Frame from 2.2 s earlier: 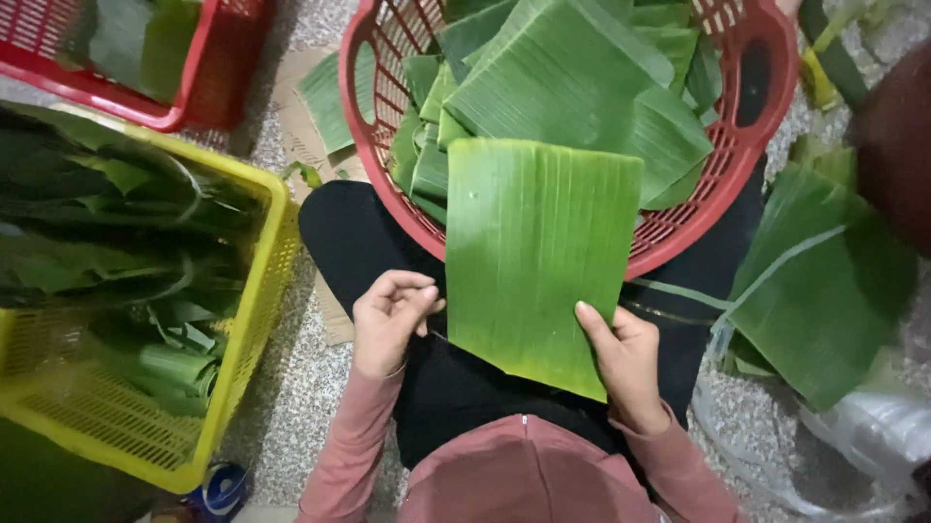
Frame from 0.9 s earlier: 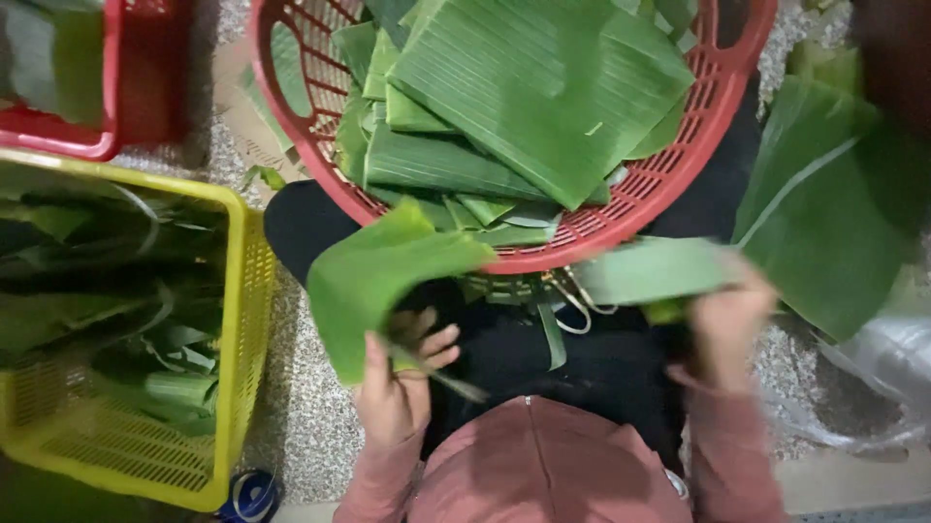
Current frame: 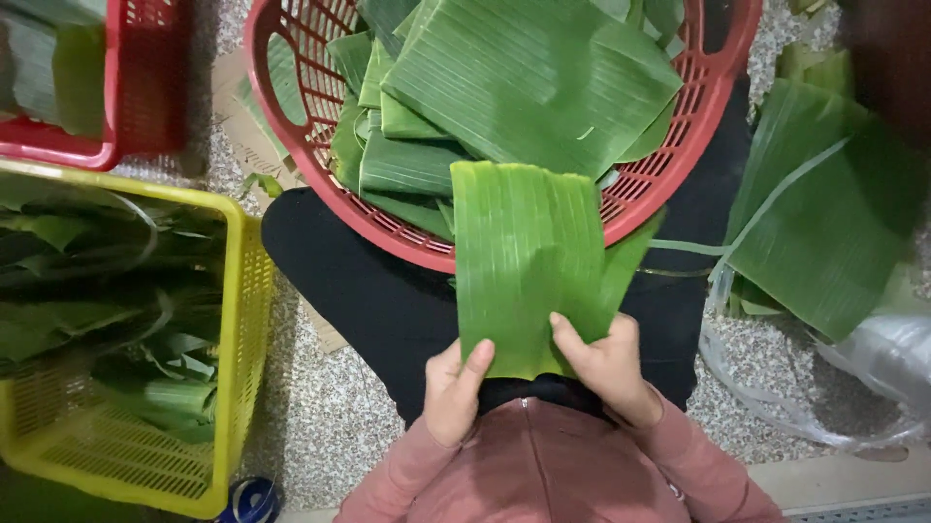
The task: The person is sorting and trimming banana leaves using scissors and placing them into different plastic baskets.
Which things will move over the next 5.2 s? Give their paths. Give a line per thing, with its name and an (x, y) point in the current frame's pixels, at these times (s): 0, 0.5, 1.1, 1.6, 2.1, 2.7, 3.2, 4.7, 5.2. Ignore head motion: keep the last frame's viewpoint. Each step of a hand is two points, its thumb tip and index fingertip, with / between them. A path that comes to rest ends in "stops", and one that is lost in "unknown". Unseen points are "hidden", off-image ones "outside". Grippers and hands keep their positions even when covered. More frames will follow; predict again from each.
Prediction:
yellow-edged banana leaf, torn into a bunch of strips: (531, 269) (493, 256) (547, 274) (543, 281) (655, 279) (569, 291) (804, 296) (628, 265) (640, 292)
large wide banana leaf: (531, 80) (531, 80) (531, 80) (531, 80) (531, 80) (531, 80) (531, 80) (471, 187) (467, 224)
left hand: (485, 349)/(499, 331) (487, 365)/(504, 340) (515, 362)/(528, 340) (512, 350)/(514, 348) (445, 382)/(438, 410) (530, 338)/(528, 341) (388, 369)/(385, 374) (308, 223)/(269, 204) (515, 354)/(521, 324)
right hand: (561, 323)/(563, 324) (629, 298)/(587, 303) (604, 301)/(559, 287) (553, 338)/(553, 336) (624, 302)/(601, 289) (543, 350)/(547, 324) (776, 269)/(789, 252) (598, 321)/(591, 290) (606, 324)/(587, 296)

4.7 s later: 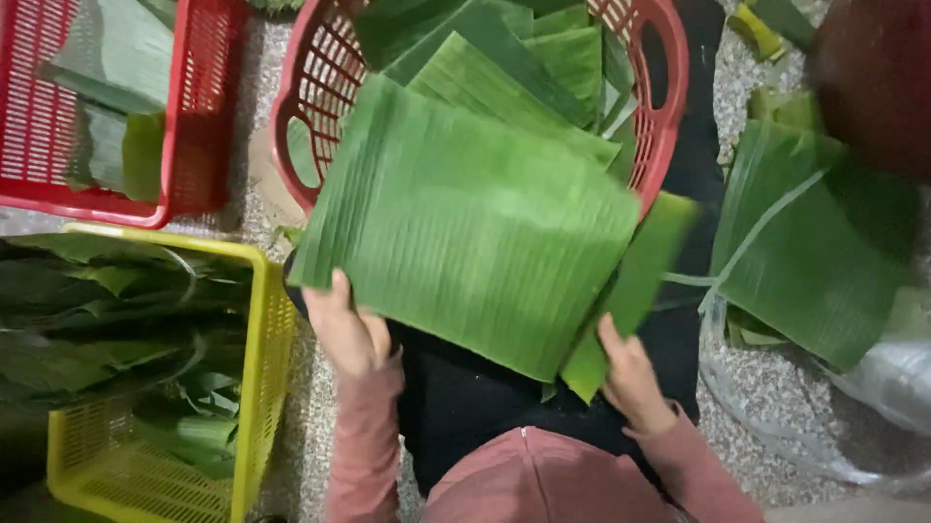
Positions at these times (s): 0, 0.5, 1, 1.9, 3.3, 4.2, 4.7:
yellow-edged banana leaf, torn into a bunch of strips: (633, 293) (640, 316) (656, 285) (628, 300) (693, 268) (647, 299) (637, 276)
large wide banana leaf: (465, 225) (468, 259) (486, 260) (464, 283) (478, 281) (519, 271) (467, 255)
left hand: (331, 263)/(300, 248) (517, 377)/(523, 348) (511, 362)/(506, 343) (505, 373)/(502, 348) (484, 371)/(478, 346) (488, 369)/(477, 340) (496, 374)/(492, 339)
right hand: (608, 349)/(598, 319) (608, 349)/(591, 324) (581, 361)/(578, 340) (583, 362)/(567, 326) (617, 336)/(623, 324) (574, 358)/(577, 341) (605, 323)/(569, 322)

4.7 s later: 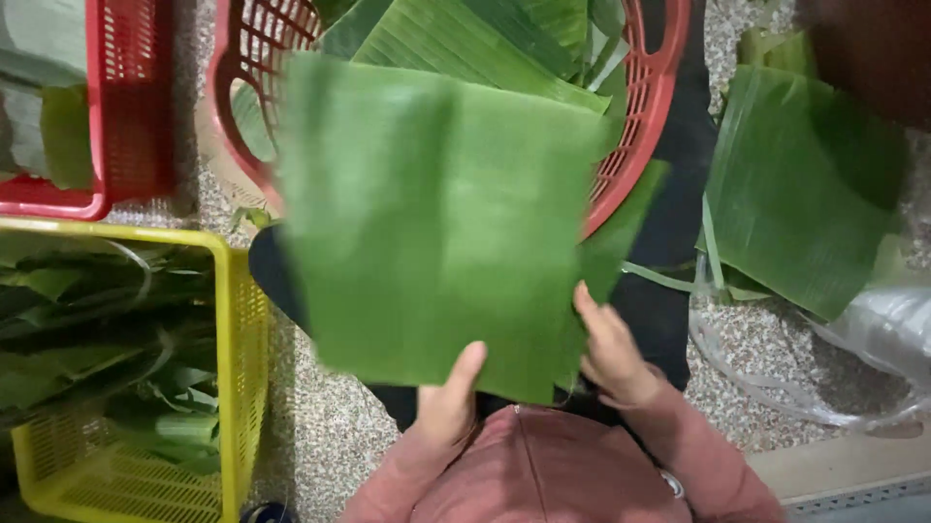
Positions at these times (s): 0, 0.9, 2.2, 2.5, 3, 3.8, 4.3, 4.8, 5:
yellow-edged banana leaf, torn into a bunch of strips: (618, 240) (735, 247) (784, 267) (605, 265) (628, 236) (696, 244) (563, 268) (688, 238) (629, 262)
large wide banana leaf: (436, 230) (424, 242) (376, 292) (506, 225) (517, 248) (457, 236) (551, 259) (378, 335) (285, 417)
left hand: (476, 355)/(469, 318) (442, 354)/(448, 317) (407, 364)/(390, 325) (510, 352)/(491, 311) (481, 321)/(467, 292) (466, 348)/(459, 334) (508, 355)/(510, 337) (330, 435)/(379, 392) (476, 380)/(488, 385)
right hand: (587, 291)/(549, 292) (668, 280)/(656, 265) (716, 279)/(710, 259) (543, 338)/(544, 329) (538, 338)/(548, 300) (614, 313)/(600, 295) (539, 328)/(538, 304) (618, 289)/(614, 272) (586, 310)/(566, 293)

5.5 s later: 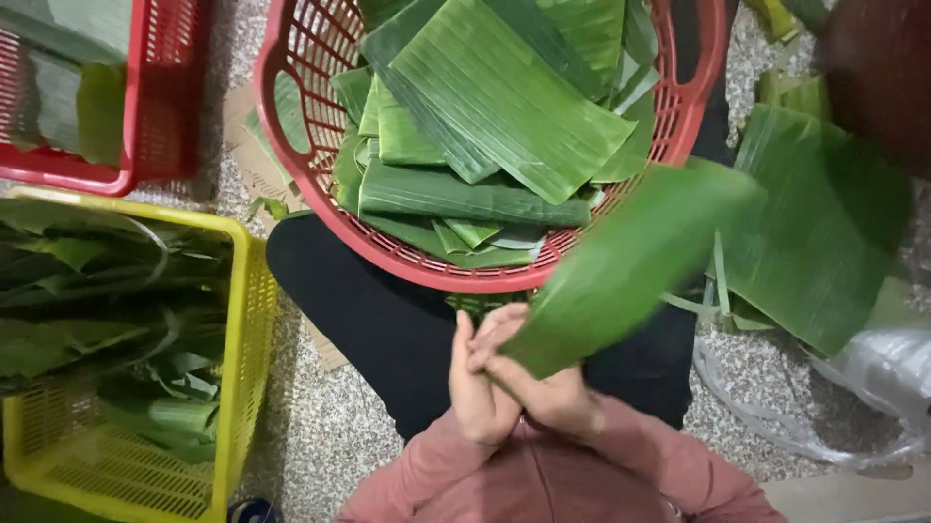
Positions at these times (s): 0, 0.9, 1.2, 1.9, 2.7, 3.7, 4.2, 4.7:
yellow-edged banana leaf, torn into a bunch of strips: (618, 269) (372, 337) (358, 331) (403, 364) (453, 386) (165, 411) stops
scissors with cream handles: (558, 307) (558, 307) (558, 307) (591, 331) (531, 384) (534, 321) (539, 325) hidden
folded dark green banana leaf: (468, 198) (468, 198) (468, 198) (468, 198) (468, 198) (468, 198) (429, 179) (507, 271)
left hand: (462, 316)/(521, 310) (338, 321)/(372, 310) (311, 308)/(321, 309) (400, 355)/(417, 352) (459, 380)/(471, 385) (102, 418)/(88, 423) (267, 335)/(226, 322) (377, 296)/(370, 266)
right hand: (497, 357)/(491, 348) (504, 388)/(489, 373) (530, 468)/(514, 469) (594, 353)/(606, 314) (548, 417)/(530, 383) (562, 324)/(564, 296) (507, 195)/(503, 183) (577, 410)/(551, 377)

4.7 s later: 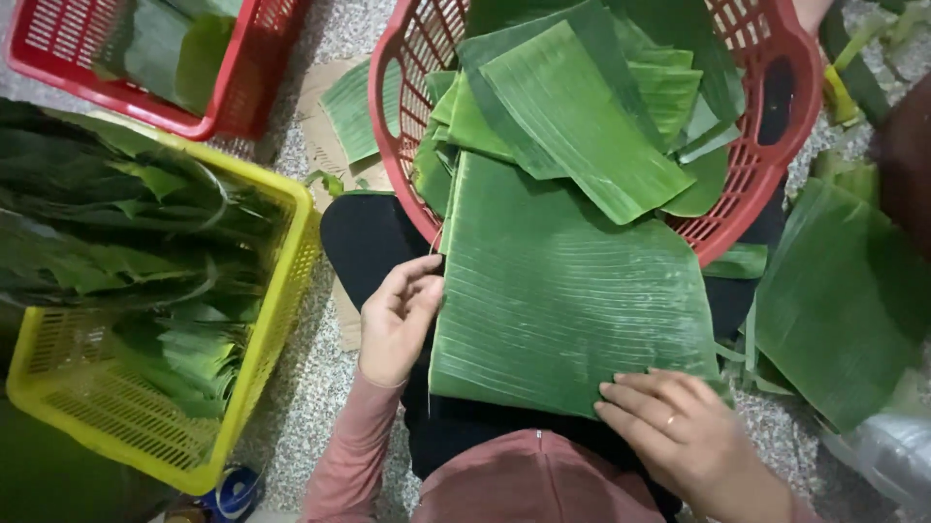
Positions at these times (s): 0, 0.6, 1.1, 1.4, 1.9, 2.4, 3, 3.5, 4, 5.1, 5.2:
folded dark green banana leaf: (570, 291) (567, 280) (553, 273) stops
light green banana leaf piece: (582, 123) (604, 101) (638, 93) stops
dark green banana leaf piece: (509, 119) (537, 49) (671, 226) (645, 296) (580, 282) (574, 288) (622, 277) (614, 300) (494, 307) (645, 315) (519, 400)
left hand: (437, 290)/(434, 259) (518, 137)/(536, 118) (651, 395)/(665, 350) (541, 406)/(564, 387) (503, 344)/(493, 308) (499, 342)/(532, 341) (519, 365)/(533, 353) (539, 359)/(540, 332) (492, 382)/(487, 352) (535, 387)/(543, 383) (457, 417)/(455, 406)
right hand: (620, 441)/(600, 403) (598, 381)/(585, 354) (562, 350)/(598, 301) (630, 368)/(626, 325) (635, 362)/(624, 368) (640, 355)/(662, 336) (637, 368)/(634, 352) (624, 398)/(616, 386) (766, 360)/(753, 369) (641, 376)/(650, 363) (715, 363)/(717, 352)

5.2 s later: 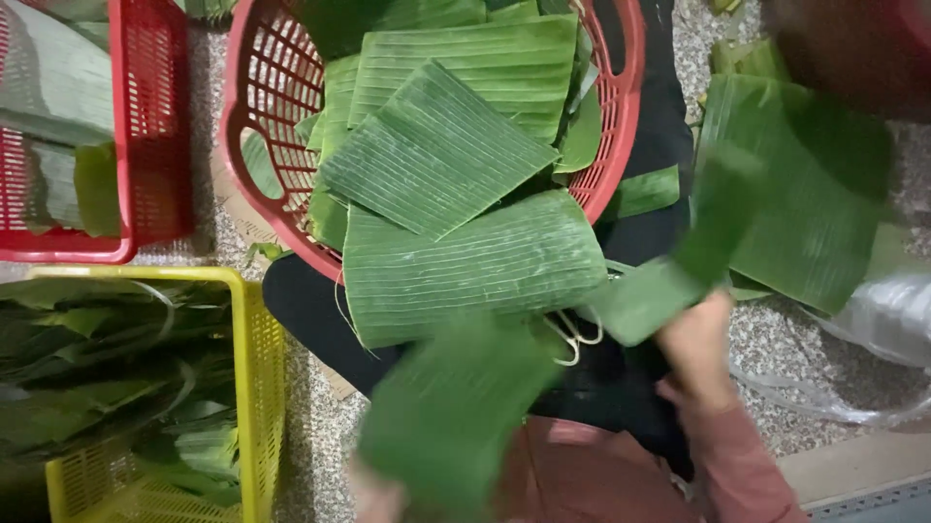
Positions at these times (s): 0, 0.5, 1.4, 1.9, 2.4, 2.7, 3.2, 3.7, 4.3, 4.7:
dark green banana leaf piece: (454, 407) (572, 287) (562, 277) (577, 285) (824, 278) (797, 227) (716, 252) (662, 237) (760, 275) (633, 264)
dark green ribbed banana leaf piece: (436, 150) (436, 150) (436, 150) (436, 150) (436, 150) (436, 150) (472, 180) (532, 288) (425, 337) (516, 304)
left hand: (437, 434)/(434, 424) (522, 365)/(533, 359) (532, 364)/(550, 349) (539, 371)/(541, 371) (201, 327)/(204, 328) (391, 220)/(357, 155) (480, 245)/(487, 197) (526, 445)/(525, 422) (448, 400)/(455, 373) (523, 380)/(522, 348)
right hand: (647, 296)/(647, 284) (567, 356)/(560, 340) (556, 369)/(541, 336) (557, 358)/(555, 328) (789, 250)/(810, 232) (704, 254)/(701, 239) (667, 302)/(641, 301) (598, 352)/(586, 327) (702, 290)/(701, 287) (589, 359)/(574, 319)

